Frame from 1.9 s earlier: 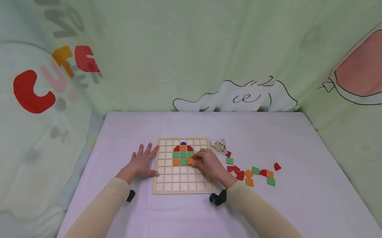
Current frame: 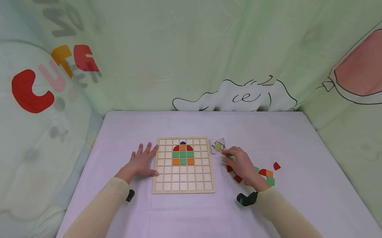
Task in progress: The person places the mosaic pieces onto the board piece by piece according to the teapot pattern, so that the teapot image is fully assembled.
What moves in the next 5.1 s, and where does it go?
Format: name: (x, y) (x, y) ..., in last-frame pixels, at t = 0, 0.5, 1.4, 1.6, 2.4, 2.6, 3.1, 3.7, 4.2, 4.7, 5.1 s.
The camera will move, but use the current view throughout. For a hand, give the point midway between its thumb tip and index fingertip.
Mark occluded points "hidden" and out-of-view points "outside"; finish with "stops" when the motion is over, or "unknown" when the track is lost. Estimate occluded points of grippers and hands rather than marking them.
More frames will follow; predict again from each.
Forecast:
green square tile: (229, 160) (229, 160) (229, 160) (230, 160) (200, 168) (194, 169) (192, 169) stops
right hand: (230, 157) (240, 159) (240, 161) (240, 162) (211, 168) (205, 168) (202, 169) (201, 169) (220, 166) (248, 168) (262, 171)

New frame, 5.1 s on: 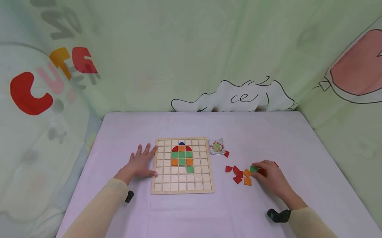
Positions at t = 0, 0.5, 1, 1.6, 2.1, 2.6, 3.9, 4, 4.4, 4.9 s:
green square tile: (254, 169) (254, 169) (253, 168) (222, 167) (196, 168) (183, 170) (175, 170) stops
right hand: (260, 170) (263, 171) (262, 169) (231, 167) (206, 169) (193, 170) (185, 170) (185, 170) (184, 170) (193, 170)

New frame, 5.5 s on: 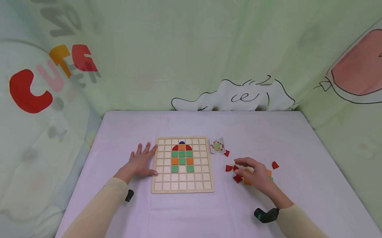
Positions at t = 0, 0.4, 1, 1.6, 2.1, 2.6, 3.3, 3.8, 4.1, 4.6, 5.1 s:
green square tile: (269, 180) (269, 180) (269, 180) (269, 181) (269, 180) (264, 177) (220, 173) (196, 174) (189, 175) (183, 177) (183, 177)
right hand: (243, 165) (270, 168) (277, 176) (279, 181) (279, 182) (274, 178) (229, 174) (206, 174) (198, 175) (193, 178) (192, 178)

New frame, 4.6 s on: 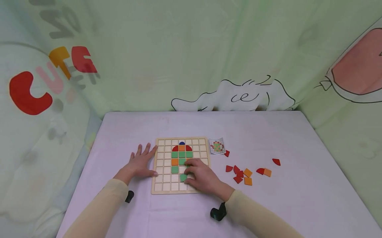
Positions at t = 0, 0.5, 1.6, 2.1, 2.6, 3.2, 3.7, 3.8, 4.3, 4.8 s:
orange square tile: (248, 173) (248, 173) (248, 173) (248, 173) (248, 173) (247, 173) (249, 170) (249, 170) (246, 170) (223, 173)
right hand: (193, 178) (192, 178) (232, 166) (252, 168) (258, 173) (257, 174) (259, 171) (259, 172) (256, 170) (233, 172)

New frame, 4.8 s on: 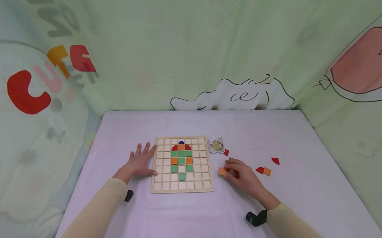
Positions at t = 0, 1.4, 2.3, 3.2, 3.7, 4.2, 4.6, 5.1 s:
orange square tile: (223, 172) (190, 176) stops
orange square tile: (247, 180) (247, 180) (247, 180) (247, 180) (247, 180) (246, 179) (235, 176) (208, 174)
right hand: (232, 171) (200, 177) (205, 175) (251, 177) (257, 180) (256, 180) (244, 175) (217, 173)

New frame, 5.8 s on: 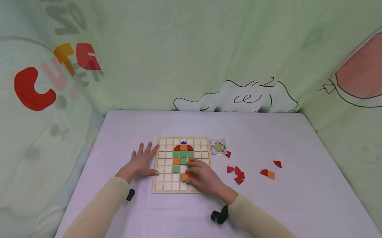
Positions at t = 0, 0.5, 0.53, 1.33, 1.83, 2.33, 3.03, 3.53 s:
orange square tile: (185, 177) (177, 177) stops
right hand: (194, 177) (187, 178) (187, 178) (185, 178) (185, 177) (195, 175) (252, 169) (278, 174)

